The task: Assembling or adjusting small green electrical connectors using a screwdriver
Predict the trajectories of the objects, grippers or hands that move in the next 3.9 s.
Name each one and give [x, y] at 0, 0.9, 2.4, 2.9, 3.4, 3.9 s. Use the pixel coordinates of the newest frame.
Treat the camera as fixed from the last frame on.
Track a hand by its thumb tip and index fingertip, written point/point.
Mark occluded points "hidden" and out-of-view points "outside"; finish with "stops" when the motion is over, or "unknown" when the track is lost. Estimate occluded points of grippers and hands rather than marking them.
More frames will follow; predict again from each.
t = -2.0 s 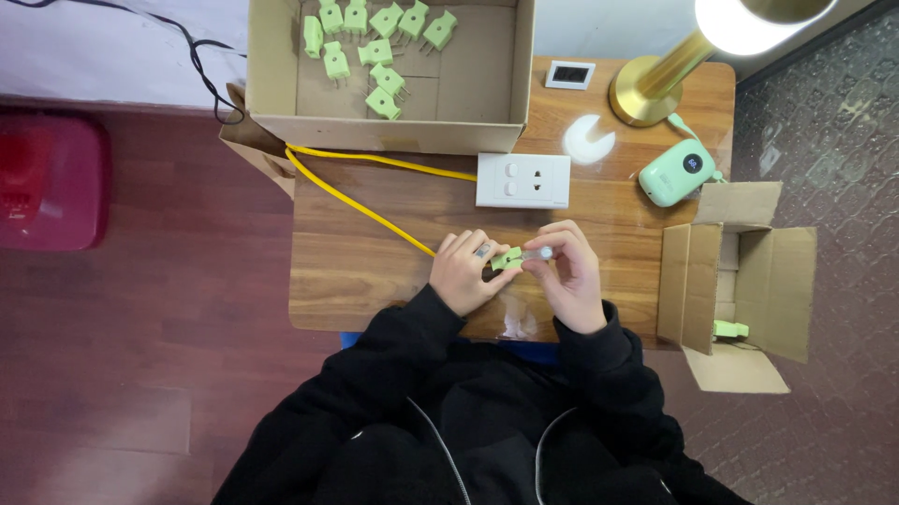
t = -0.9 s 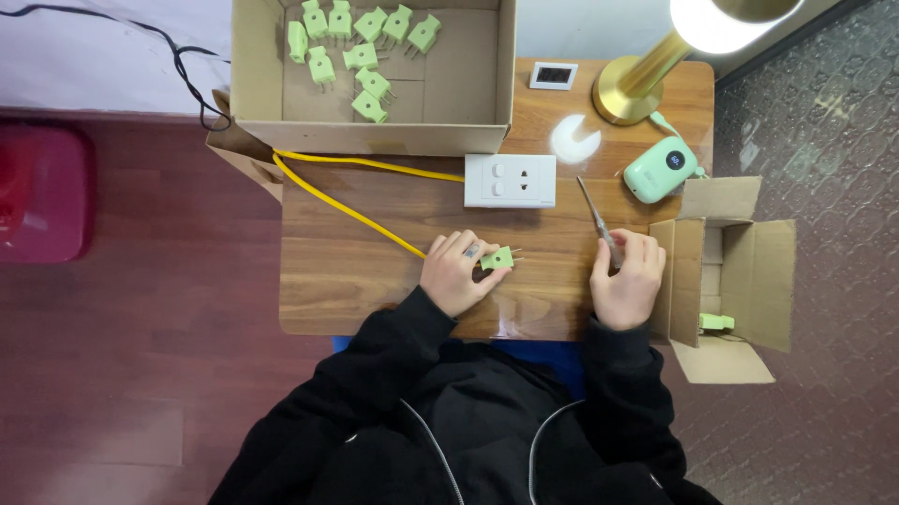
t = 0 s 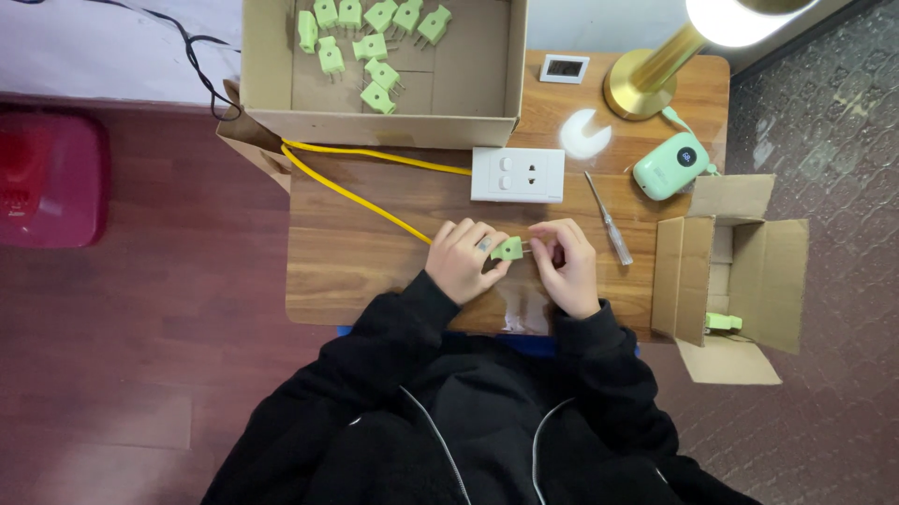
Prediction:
green plug cover: [508, 248] [504, 258] [522, 229] [538, 229] [542, 223] [542, 223]
left hand: [506, 260]/[504, 240] [484, 262]/[481, 253] stops
right hand: [535, 238]/[532, 231] [506, 271]/[508, 248] [534, 239]/[526, 228] [544, 238]/[542, 225] [528, 257]/[524, 256] [529, 252]/[529, 253]

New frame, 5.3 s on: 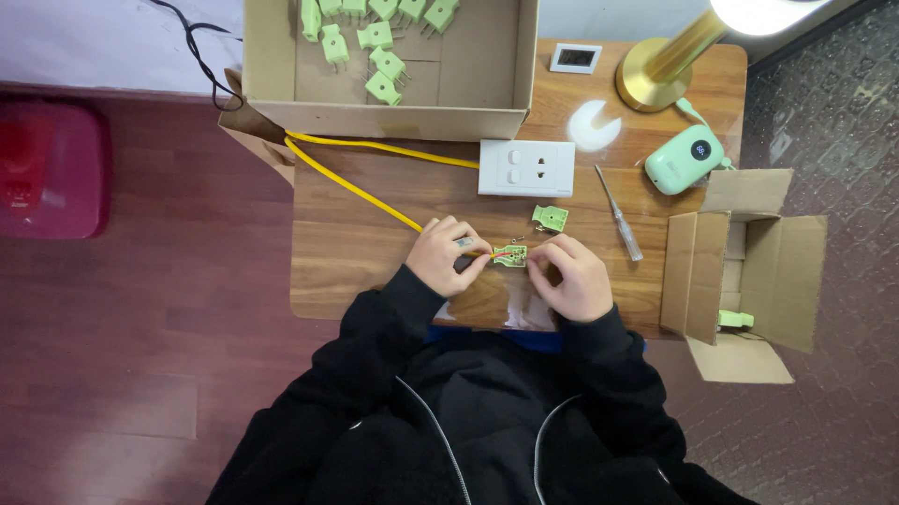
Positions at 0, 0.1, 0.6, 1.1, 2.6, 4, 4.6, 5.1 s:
metal plug pin: [541, 227] [541, 227] [541, 227] [541, 227] [541, 227] [530, 257] stops
metal plug pin: [531, 261] [531, 246] [536, 236] [537, 236] hidden hidden [541, 236] [540, 236]
left hand: [488, 259]/[486, 254] [488, 259]/[486, 255] [487, 259]/[485, 254] [480, 265]/[487, 256] [501, 212]/[508, 211] [510, 267]/[509, 242] stops
right hand: [530, 262]/[533, 258] [537, 252]/[540, 250] [543, 249]/[539, 245] [522, 267]/[524, 249] [521, 266]/[524, 249] [531, 259]/[534, 259] [544, 246]/[539, 238] [552, 241]/[547, 238]

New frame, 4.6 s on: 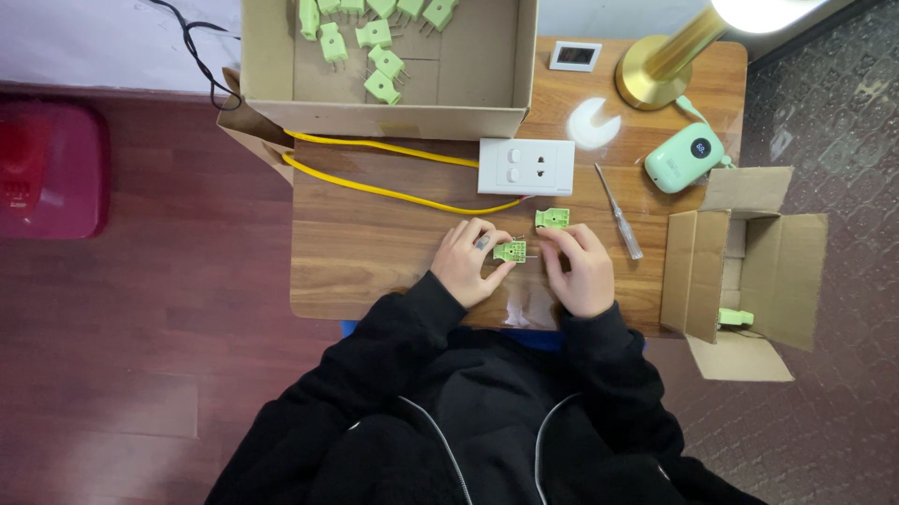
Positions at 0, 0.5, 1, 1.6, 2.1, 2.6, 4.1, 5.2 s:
green plug cover: [552, 217] [552, 217] [552, 217] [552, 217] [550, 217] [547, 227] [512, 251] [514, 259]
metal plug pin: [541, 234] [540, 235] [529, 245] [523, 243] [532, 247] [533, 247] [535, 249] [534, 255]
left hand: [511, 266]/[509, 242] [512, 265]/[508, 241] [511, 265]/[508, 241] [510, 265]/[509, 241] [512, 264]/[508, 241] [512, 264]/[509, 241] [510, 264]/[511, 238] [506, 242]/[504, 247]
right hand: [545, 244]/[539, 236] [552, 239]/[547, 237] [533, 245]/[535, 246] [524, 254]/[524, 250] [558, 229]/[556, 211] [556, 235]/[557, 217] [521, 265]/[520, 245] [522, 268]/[524, 248]

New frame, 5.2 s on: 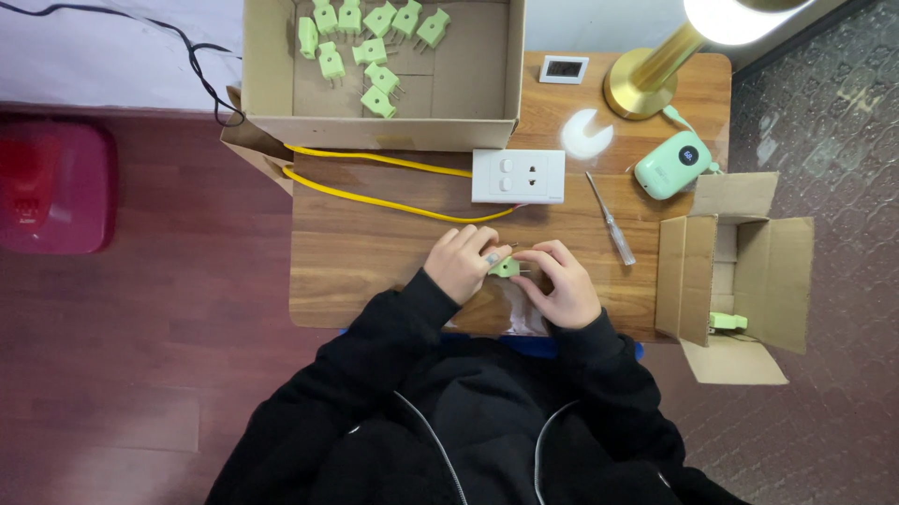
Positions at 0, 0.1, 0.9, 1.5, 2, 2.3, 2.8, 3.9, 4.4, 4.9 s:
green plug base: [506, 268] [505, 268] [502, 265] [509, 265] [509, 266] [506, 265] [505, 257] [507, 234] [505, 240] [499, 234]
green plug cover: [506, 267] [505, 267] [502, 263] [509, 264] [509, 264] [506, 263] [505, 256] [507, 234] [505, 240] [500, 234]
left hand: [498, 251]/[496, 255] [494, 254]/[494, 256] [484, 251]/[477, 249] [503, 268]/[496, 262] [502, 276]/[497, 266] [494, 277]/[497, 263] [489, 271]/[502, 254] [498, 246]/[503, 230] [498, 250]/[504, 236] [491, 243]/[497, 231]
right hand: [515, 276]/[516, 256] [514, 275]/[515, 255] [512, 273]/[513, 253] [510, 273]/[513, 253] [511, 273]/[513, 253] [511, 273]/[512, 253] [537, 253]/[529, 243] [514, 241]/[519, 245] [508, 243]/[521, 243] [611, 244]/[628, 241]

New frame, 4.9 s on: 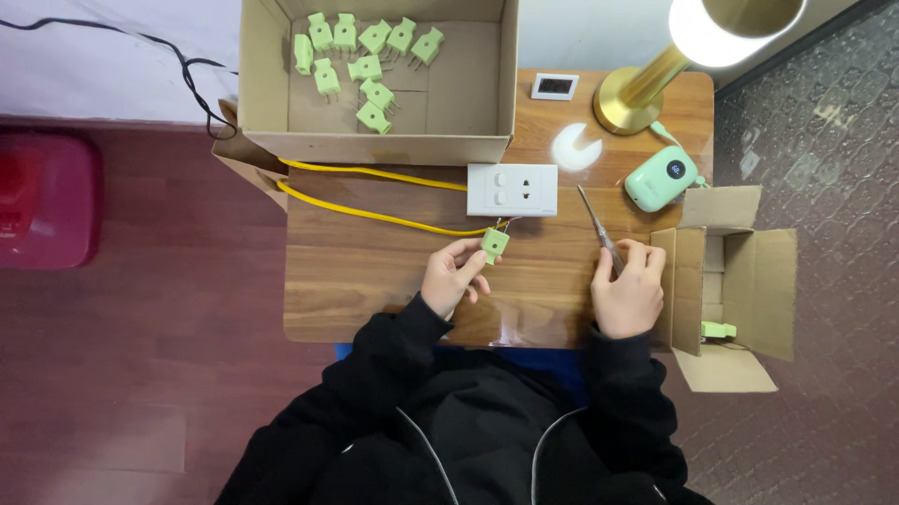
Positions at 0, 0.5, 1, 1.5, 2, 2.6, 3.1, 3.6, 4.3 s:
clear-handled screwdriver: [601, 233] [618, 245] [542, 273] [538, 274] stops
right hand: [602, 253]/[618, 250] [618, 253]/[629, 253] [557, 289]/[556, 279] [556, 290]/[550, 281] [549, 287]/[545, 276] [552, 282]/[546, 270] [550, 277]/[545, 260] [548, 282]/[539, 262] [542, 283]/[540, 264]

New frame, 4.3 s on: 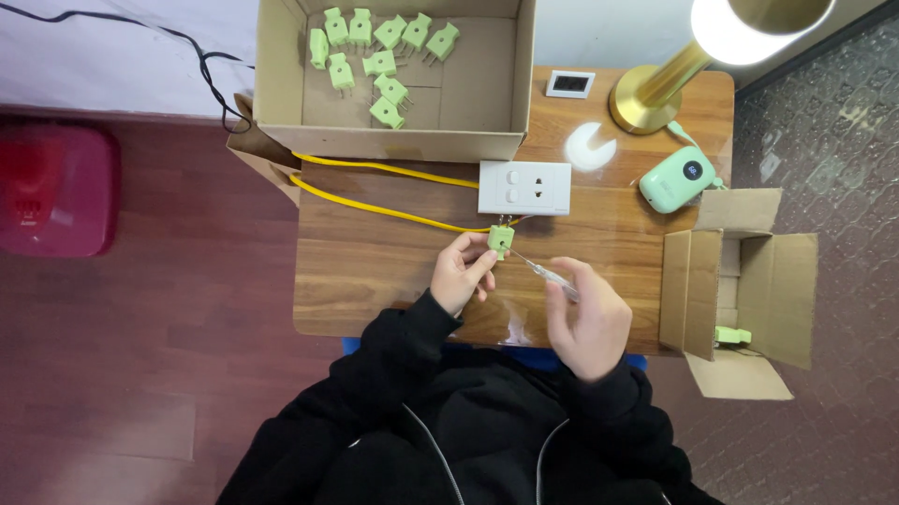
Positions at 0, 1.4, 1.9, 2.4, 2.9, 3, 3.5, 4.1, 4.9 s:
clear-handled screwdriver: [544, 272] [544, 272] [548, 263] [546, 261] [547, 262] [547, 262] [596, 252] [599, 248] [477, 180]
right hand: [553, 281]/[551, 262] [553, 276]/[559, 281] [558, 276]/[561, 277] [550, 275]/[561, 277] [558, 272]/[563, 276] [558, 273]/[564, 277] [608, 267]/[617, 265] [596, 266]/[609, 256] [587, 231]/[590, 220]

